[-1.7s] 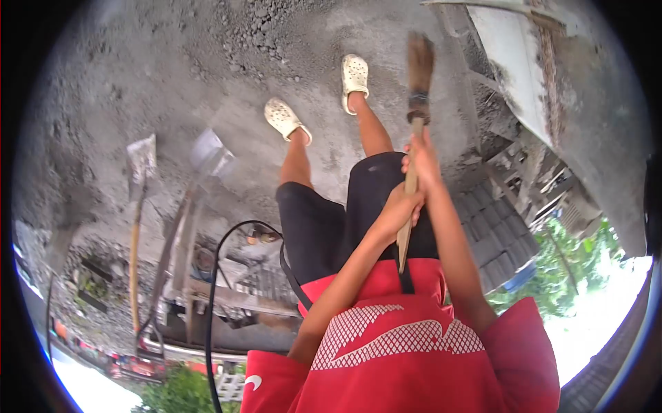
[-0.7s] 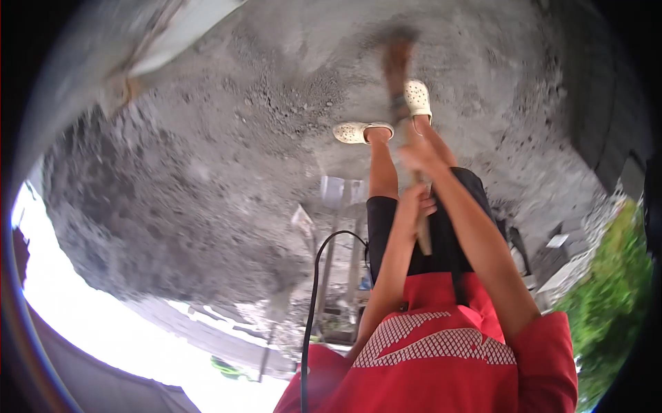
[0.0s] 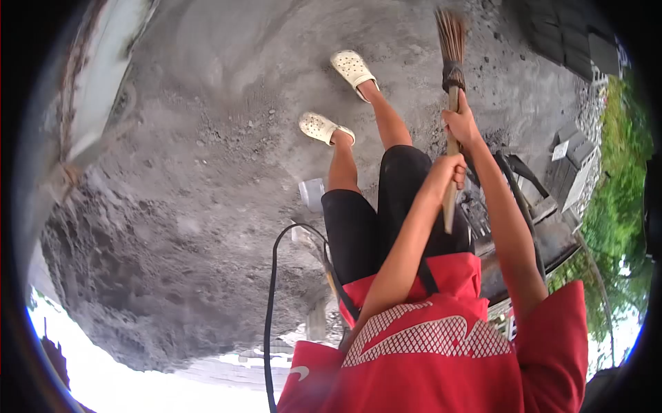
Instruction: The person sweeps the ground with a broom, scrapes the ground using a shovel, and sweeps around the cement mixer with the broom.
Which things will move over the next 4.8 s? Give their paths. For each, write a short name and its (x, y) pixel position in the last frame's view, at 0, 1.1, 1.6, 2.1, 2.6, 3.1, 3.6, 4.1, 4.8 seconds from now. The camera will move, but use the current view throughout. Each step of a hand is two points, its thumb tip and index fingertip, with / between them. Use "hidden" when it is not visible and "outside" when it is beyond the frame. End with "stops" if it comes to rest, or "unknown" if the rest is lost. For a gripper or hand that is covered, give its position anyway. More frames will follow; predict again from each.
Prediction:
stick broom with wooden handle: (453, 97) (282, 159) (200, 163) (146, 191) (133, 208) (139, 193) (127, 200) (157, 235) (158, 231)
left hand: (461, 161)/(452, 170) (318, 200)/(318, 207) (245, 200)/(247, 203) (170, 204)/(173, 205) (145, 213)/(150, 209) (147, 217)/(153, 212) (136, 197)/(138, 202) (163, 239)/(165, 235) (164, 236)/(165, 236)
right hand: (441, 114)/(453, 91) (300, 178)/(300, 154) (223, 177)/(213, 137) (157, 170)/(149, 154) (134, 197)/(136, 174) (146, 210)/(150, 206) (137, 234)/(140, 215) (150, 273)/(159, 258) (152, 273)/(161, 258)

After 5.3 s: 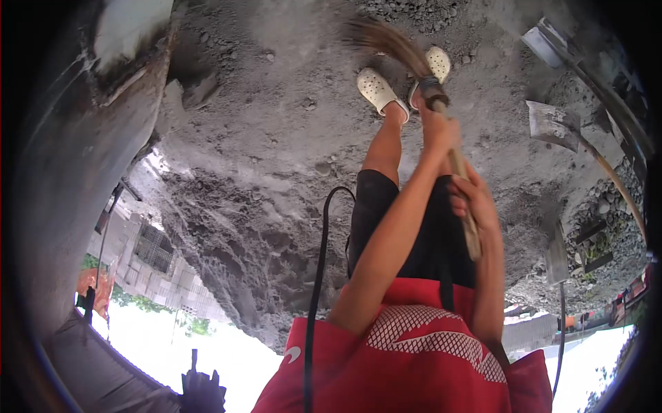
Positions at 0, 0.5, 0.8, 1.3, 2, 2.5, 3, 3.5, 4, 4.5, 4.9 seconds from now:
stick broom with wooden handle: (440, 112) (353, 173) (475, 136) (446, 216) (491, 219) (515, 166) (463, 223) (510, 197) (519, 152) (484, 210) (565, 162)
left hand: (445, 120)/(437, 114) (357, 164)/(358, 171) (473, 131)/(477, 139) (447, 203)/(450, 209) (504, 215)/(504, 217) (528, 162)/(530, 168) (478, 207)/(481, 210) (525, 200)/(527, 200) (533, 151)/(536, 155) (497, 196)/(500, 202) (579, 167)/(580, 176)
right hand: (451, 181)/(451, 169) (393, 224)/(385, 197) (508, 193)/(501, 173) (479, 246)/(468, 231) (524, 267)/(519, 238) (533, 221)/(535, 196) (494, 252)/(490, 230) (535, 255)/(536, 226) (536, 212)/(539, 188) (524, 234)/(517, 214) (585, 233)/(588, 201)

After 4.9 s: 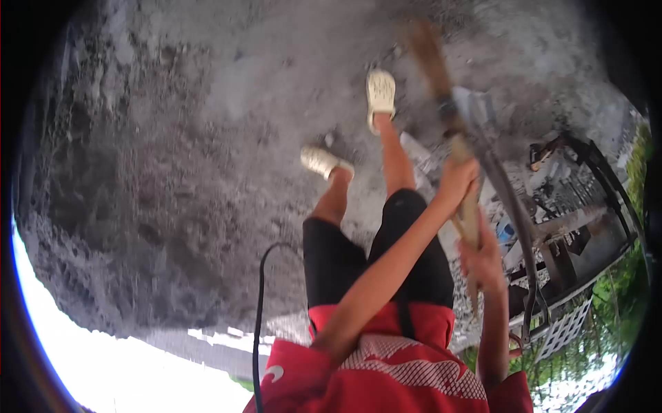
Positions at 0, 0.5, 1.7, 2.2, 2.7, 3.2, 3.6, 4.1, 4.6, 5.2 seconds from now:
stick broom with wooden handle: (457, 142) (436, 133) (498, 160) (488, 124) (471, 221) (494, 149) (503, 131) (462, 112) (377, 98) (371, 107)
left hand: (470, 164)/(466, 176) (452, 143)/(449, 149) (517, 168)/(514, 175) (497, 129)/(498, 136) (472, 227)/(471, 231) (487, 168)/(486, 163) (508, 157)/(497, 147) (455, 139)/(448, 130) (364, 109)/(354, 107) (355, 117)/(350, 116)
right hand: (460, 244)/(472, 207) (477, 207)/(476, 179) (531, 253)/(532, 213) (530, 204)/(523, 167) (495, 289)/(491, 254) (495, 222)/(487, 182) (528, 192)/(498, 187) (482, 102)/(457, 98) (471, 277)/(464, 263) (410, 276)/(403, 266)

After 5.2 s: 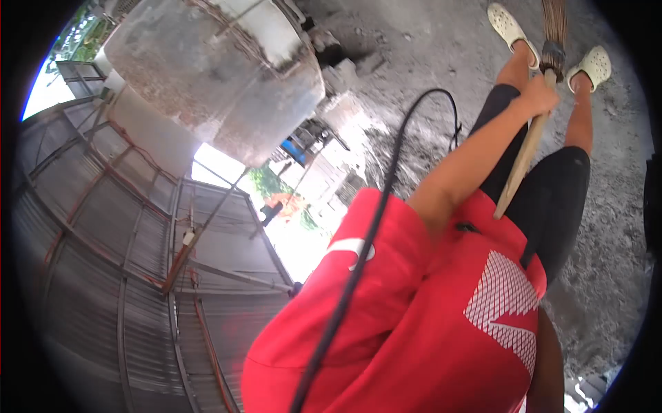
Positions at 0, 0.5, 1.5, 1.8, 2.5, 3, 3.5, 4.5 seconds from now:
stick broom with wooden handle: (549, 81) (552, 83) (608, 115) (521, 51) (529, 52) (519, 44) outside hidden
left hand: (550, 99)/(547, 102) (556, 99)/(552, 99) (605, 130)/(601, 130) (532, 65)/(528, 71) (546, 70)/(542, 71) (529, 58)/(526, 63) outside unknown

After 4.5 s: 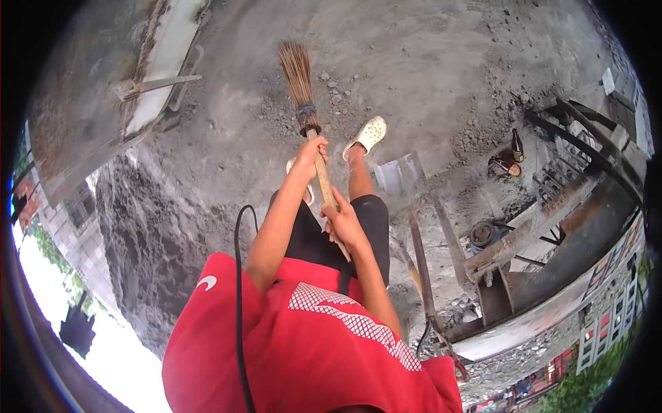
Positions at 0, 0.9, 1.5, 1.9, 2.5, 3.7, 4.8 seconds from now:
stick broom with wooden handle: (312, 138) (278, 194) (224, 88) (265, 96) (258, 64) (214, 83) (312, 128)
left hand: (326, 142)/(320, 145) (289, 188)/(291, 194) (238, 100)/(253, 83) (284, 83)/(291, 73) (279, 51)/(286, 40) (222, 60)/(225, 46) (316, 99)/(319, 84)
right hand: (324, 211)/(333, 190) (311, 228)/(309, 210) (245, 86)/(248, 75) (288, 88)/(286, 83) (282, 54)/(284, 51) (235, 66)/(234, 64) (329, 108)/(327, 102)

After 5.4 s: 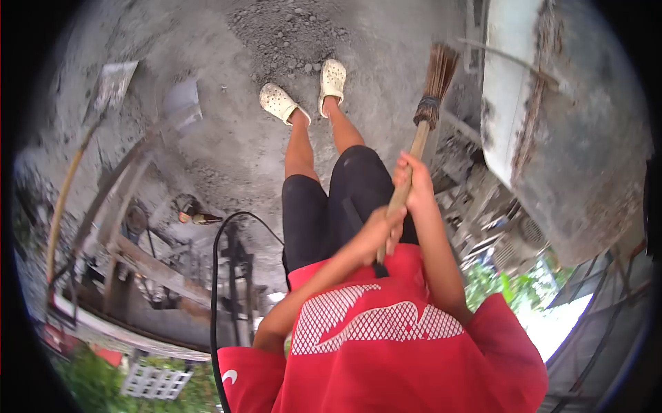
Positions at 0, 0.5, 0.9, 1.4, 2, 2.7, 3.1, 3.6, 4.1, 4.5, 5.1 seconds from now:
stick broom with wooden handle: (422, 131) (335, 143) (368, 241) (327, 212) (346, 250) (372, 263) (367, 262) (385, 245) (369, 222) (375, 257) (385, 223)
left hand: (402, 208)/(398, 220) (320, 214)/(327, 218) (366, 247)/(360, 246) (315, 202)/(311, 206) (340, 249)/(337, 250) (366, 262)/(365, 261) (358, 267)/(355, 268) (377, 247)/(376, 247) (355, 221)/(355, 224) (367, 259)/(365, 258) (375, 228)/(373, 230)
right hand: (401, 153)/(404, 160) (319, 178)/(320, 186) (352, 263)/(353, 257) (320, 261)/(316, 238) (332, 270)/(335, 263) (361, 272)/(365, 269) (354, 297)/(359, 284) (370, 259)/(373, 254) (360, 268)/(364, 250) (364, 271)/(364, 266) (374, 271)/(377, 255)

